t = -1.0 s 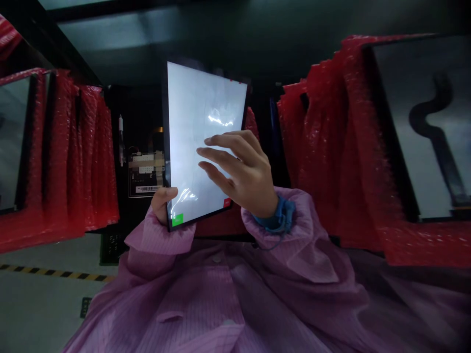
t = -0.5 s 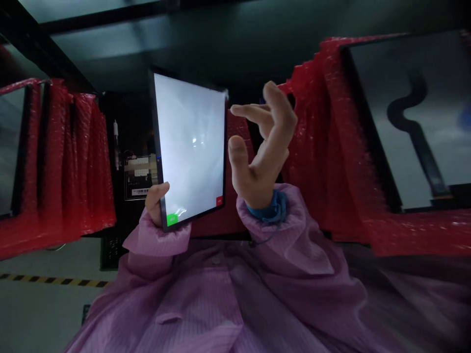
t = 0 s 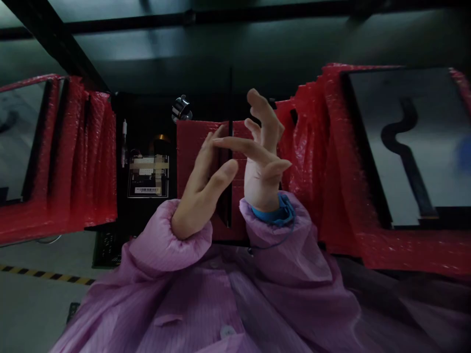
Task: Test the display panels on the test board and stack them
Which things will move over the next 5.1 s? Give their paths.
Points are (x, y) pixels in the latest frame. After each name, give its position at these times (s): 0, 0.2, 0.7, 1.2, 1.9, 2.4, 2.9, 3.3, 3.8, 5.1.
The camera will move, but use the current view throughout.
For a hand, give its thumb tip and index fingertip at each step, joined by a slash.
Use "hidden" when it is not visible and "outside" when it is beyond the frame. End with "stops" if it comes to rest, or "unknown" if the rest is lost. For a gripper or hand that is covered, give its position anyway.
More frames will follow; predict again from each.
display panel with black ribbon cable: (230, 152) (232, 151) (230, 154) (255, 147) (211, 166) (210, 174) stops
orange flex cable of the test board: (162, 140) (162, 140) (162, 140) (162, 140) (162, 140) (172, 138) (178, 148) (179, 156) stops
left hand: (231, 161)/(234, 132) (170, 184)/(173, 173) (161, 195)/(166, 180) (176, 202)/(181, 183) (172, 195)/(181, 177) (169, 164)/(178, 150) (176, 141)/(180, 145) (181, 157)/(185, 155) (180, 152)/(183, 151) (177, 159)/(175, 165)
right hand: (249, 158)/(205, 139) (285, 172)/(211, 147) (272, 178)/(211, 146) (260, 164)/(253, 130) (238, 175)/(236, 154) (176, 137)/(175, 130) (193, 157)/(186, 146) (188, 164)/(192, 148) (180, 154)/(184, 167) (181, 166)/(183, 169)

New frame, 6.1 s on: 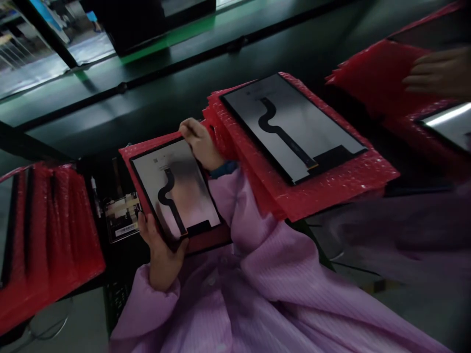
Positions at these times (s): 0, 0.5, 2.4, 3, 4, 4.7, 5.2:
display panel with black ribbon cable: (175, 189) (171, 200) (1, 247) stops
red bubble-wrap sleeve: (177, 196) (170, 205) (7, 257) stops
display panel with black ribbon cable: (290, 126) (290, 126) (290, 126) (281, 152) (186, 199) stops
red bubble-wrap sleeve: (298, 140) (298, 140) (298, 140) (284, 166) (186, 209) (183, 205) (183, 205)
left hand: (184, 234)/(151, 213) (140, 248)/(128, 226) unknown
right hand: (174, 127)/(176, 135) (189, 137)/(189, 143) (244, 231)/(242, 222) (266, 237)/(246, 234) (207, 231)/(201, 205) (201, 226)/(198, 198) (210, 163)/(210, 159)

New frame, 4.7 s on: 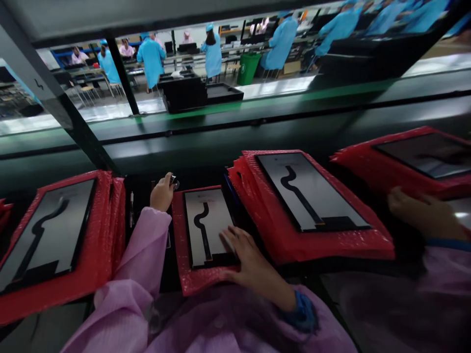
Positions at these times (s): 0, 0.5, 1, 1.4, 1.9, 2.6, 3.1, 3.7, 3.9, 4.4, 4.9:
blue pen: (231, 188) (231, 184) (262, 258) (262, 273) (258, 264) (245, 256) (451, 230) (408, 199) outside (319, 271) (270, 281)
blue pen cap: hidden hidden (234, 277) (232, 288) (200, 255) (200, 252) (193, 248) (189, 246) (186, 247) (256, 290) (234, 287)
left hand: (172, 184)/(170, 172) (189, 230)/(191, 223) (249, 284)/(234, 286) (241, 293)/(232, 300) (200, 256)/(201, 260) (203, 253)/(203, 253) (199, 248)/(196, 248) (195, 246)/(190, 246) (191, 249)/(186, 243) (264, 295)/(269, 288) (227, 294)/(222, 262)
right hand: (222, 256)/(222, 228) (237, 199)/(236, 196) (238, 268)/(242, 272) (234, 278)/(232, 283) (233, 251)/(238, 252) (223, 244)/(232, 260) (412, 207)/(439, 222) (335, 200)/(356, 209) (384, 191)/(412, 212) (277, 261)/(289, 285) (249, 265)/(220, 260)

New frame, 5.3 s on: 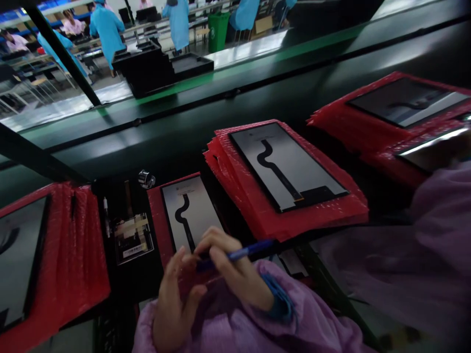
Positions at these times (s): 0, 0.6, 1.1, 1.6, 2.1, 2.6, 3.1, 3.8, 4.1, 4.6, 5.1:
display panel with black ribbon cable: (193, 218) (196, 218) (194, 207) (189, 217) stops
blue pen: (237, 255) (222, 203) stops
orange flex cable of the test board: (128, 198) (128, 198) (128, 198) (128, 198) (128, 198) (129, 190) (131, 191) (157, 209) (160, 215) stops
left hand: (194, 279)/(187, 252) (197, 269)/(182, 239) (196, 262)/(180, 228) (199, 270)/(166, 229) (150, 207)/(141, 203) (134, 198)/(116, 188) (133, 189)/(140, 194) (160, 207)/(162, 214) (163, 213)/(161, 220) stops
right hand: (210, 242)/(199, 256) (216, 238)/(220, 219) (218, 222)/(222, 203) (218, 230)/(221, 210) (196, 231)/(192, 213) (179, 227)/(178, 208) (174, 210)/(179, 180) (168, 214)/(175, 223) (169, 214)/(173, 221) (168, 215)/(174, 217) (168, 214)/(175, 217)

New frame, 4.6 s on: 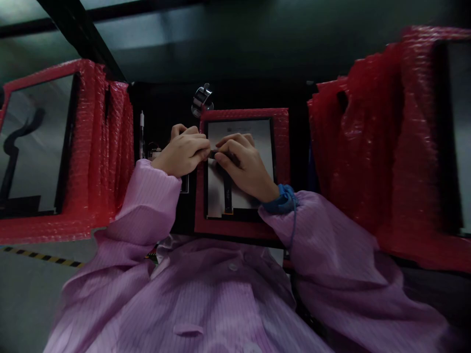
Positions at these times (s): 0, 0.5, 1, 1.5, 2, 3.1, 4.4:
orange flex cable of the test board: (208, 153) (208, 153) (211, 155) (212, 154) (212, 153) (213, 154) (187, 149)
left hand: (207, 152)/(202, 161) (209, 153)/(202, 162) (202, 142)/(200, 150) (212, 155)/(205, 163) (209, 152)/(205, 162) (213, 154)/(207, 164) (160, 151)/(170, 154)
right hand: (215, 154)/(219, 160) (216, 153)/(221, 159) (217, 155)/(222, 161) (217, 154)/(221, 162) (221, 153)/(225, 163) (218, 156)/(222, 163) (246, 142)/(231, 142)

